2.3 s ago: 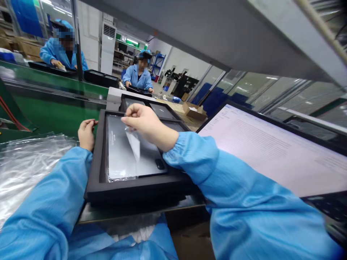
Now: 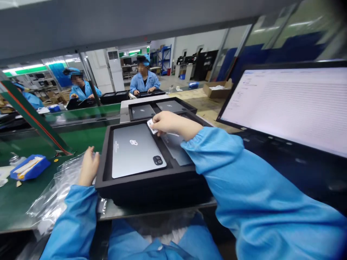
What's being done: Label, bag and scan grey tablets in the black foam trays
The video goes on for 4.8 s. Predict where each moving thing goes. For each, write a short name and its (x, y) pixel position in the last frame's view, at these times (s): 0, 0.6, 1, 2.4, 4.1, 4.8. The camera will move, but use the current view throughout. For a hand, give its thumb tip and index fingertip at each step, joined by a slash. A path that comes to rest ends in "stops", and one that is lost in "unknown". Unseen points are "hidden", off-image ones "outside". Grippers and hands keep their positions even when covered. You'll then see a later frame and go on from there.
grey tablet: (136, 149) (136, 152) (132, 151) (142, 147) stops
clear plastic bag: (177, 147) (177, 147) (177, 147) (196, 129) hidden hidden
white barcode label: (152, 126) (161, 112) (145, 141) hidden hidden hidden
right hand: (152, 130)/(154, 131) (163, 115)/(161, 116) (144, 141)/(151, 137) (203, 101)/(210, 106) (176, 132)/(171, 131) (181, 134)/(175, 131)

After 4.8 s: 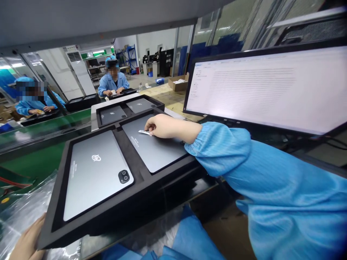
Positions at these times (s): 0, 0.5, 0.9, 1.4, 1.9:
grey tablet: (156, 143) (156, 143) (156, 143) (158, 137) (135, 135)
white barcode label: (145, 132) (144, 127) (158, 108) (171, 99) (156, 135)
right hand: (151, 136)/(144, 133) (152, 129)/(146, 129) (165, 112)/(158, 109) (175, 105)/(170, 102) (159, 127)/(158, 126)

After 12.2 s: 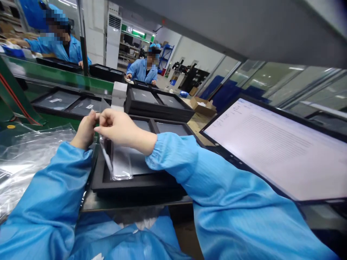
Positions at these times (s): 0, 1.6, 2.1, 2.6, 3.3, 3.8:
grey tablet: (133, 153) (133, 153) (133, 153) (136, 148) (152, 140) (163, 145)
clear plastic bag: (117, 152) hidden (48, 147) (48, 147) (48, 147) hidden
clear plastic bag: (173, 131) (173, 131) (173, 131) (173, 131) (173, 131) (208, 136)
white barcode label: hidden (133, 137) (166, 120) (166, 123) (158, 149) hidden
right hand: (94, 130)/(104, 126) (129, 141)/(129, 136) (161, 122)/(160, 115) (162, 124)/(158, 118) (152, 123)/(154, 120) (211, 94)/(207, 96)

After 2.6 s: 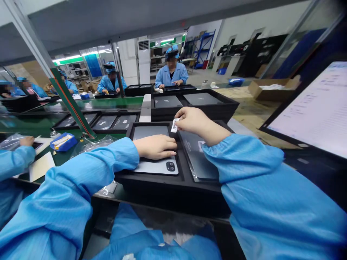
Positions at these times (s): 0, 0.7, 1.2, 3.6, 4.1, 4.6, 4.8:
grey tablet: (153, 150) (153, 141) (160, 144) stops
grey tablet: (201, 155) (201, 155) (201, 155) (201, 155) (201, 155) (209, 137) (208, 137)
clear plastic bag: (201, 155) (201, 155) (215, 131) hidden (95, 149) stops
white barcode label: (175, 125) (162, 149) hidden hidden hidden hidden hidden
white barcode label: (202, 146) hidden hidden (210, 140) (223, 128) (250, 114) (251, 114)
left hand: (177, 159)/(175, 152) (165, 129)/(164, 132) (231, 172)/(225, 158) unknown
right hand: (178, 126)/(174, 121) (164, 127)/(166, 124) (222, 85)/(222, 89) (204, 144)/(207, 142) (215, 132)/(221, 129) (238, 114)/(249, 114) (242, 113)/(252, 114)

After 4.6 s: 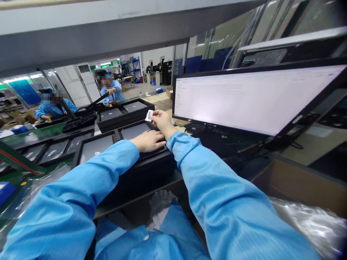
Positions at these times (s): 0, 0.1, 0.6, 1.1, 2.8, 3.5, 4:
grey tablet: (96, 150) (96, 150) (96, 150) (96, 150) (109, 112) stops
grey tablet: (140, 135) (139, 136) (129, 142) (137, 134) (134, 104) stops
white barcode label: (149, 116) (150, 115) (142, 132) (157, 120) hidden hidden hidden
black foam tray: (119, 143) (119, 143) (119, 143) (119, 143) (122, 110) stops
left hand: (164, 145)/(164, 142) (164, 147)/(164, 145) (132, 116)/(132, 123) (158, 143)/(158, 138) unknown
right hand: (146, 116)/(151, 115) (148, 116)/(153, 115) (143, 135)/(143, 130) (155, 118)/(155, 119) (145, 102)/(146, 103) (172, 147)/(179, 151) (126, 129)/(128, 126)

